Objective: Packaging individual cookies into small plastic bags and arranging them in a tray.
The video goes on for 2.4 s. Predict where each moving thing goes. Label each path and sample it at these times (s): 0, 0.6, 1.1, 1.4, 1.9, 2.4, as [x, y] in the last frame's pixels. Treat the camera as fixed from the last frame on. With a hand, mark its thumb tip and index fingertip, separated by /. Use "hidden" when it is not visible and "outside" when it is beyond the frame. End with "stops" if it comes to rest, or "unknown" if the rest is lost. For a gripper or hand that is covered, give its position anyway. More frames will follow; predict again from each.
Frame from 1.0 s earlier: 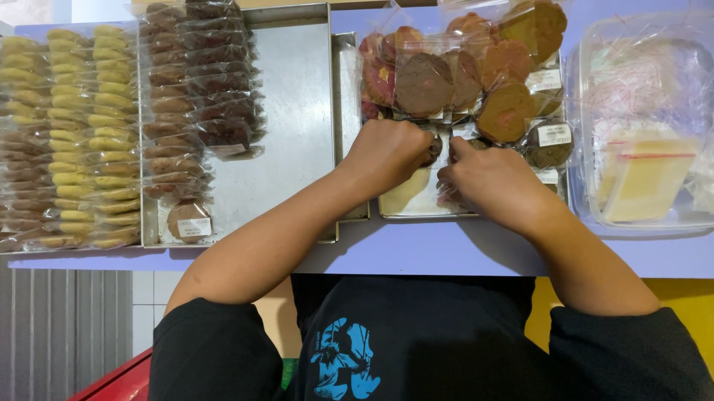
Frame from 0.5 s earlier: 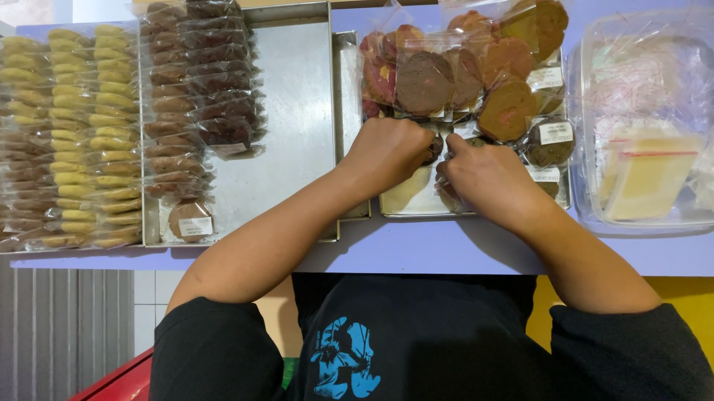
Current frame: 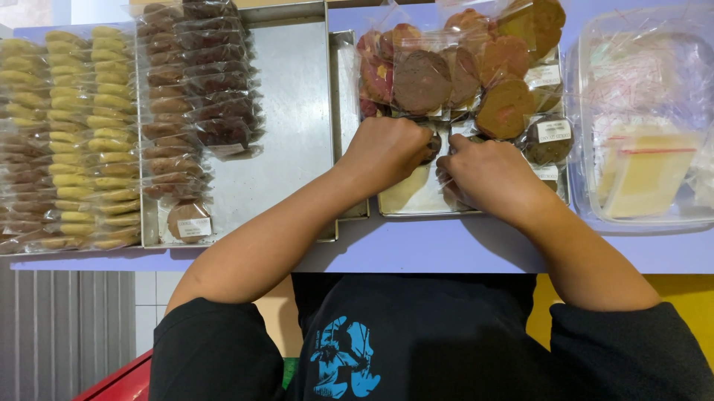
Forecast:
dark green-brown cookies in clear plastic bags: [459, 186] [491, 183] [490, 172] [474, 131] [457, 82] [451, 85]
left hand: [417, 149]/[408, 152] [422, 144]/[404, 152] [427, 146]/[405, 151] [425, 144]/[410, 151] [459, 146]/[450, 99] [441, 105]/[439, 99]
right hand: [454, 186]/[455, 173] [482, 211]/[474, 188] [489, 186]/[479, 176] [484, 140]/[488, 111] [453, 107]/[487, 99] [429, 130]/[432, 124]

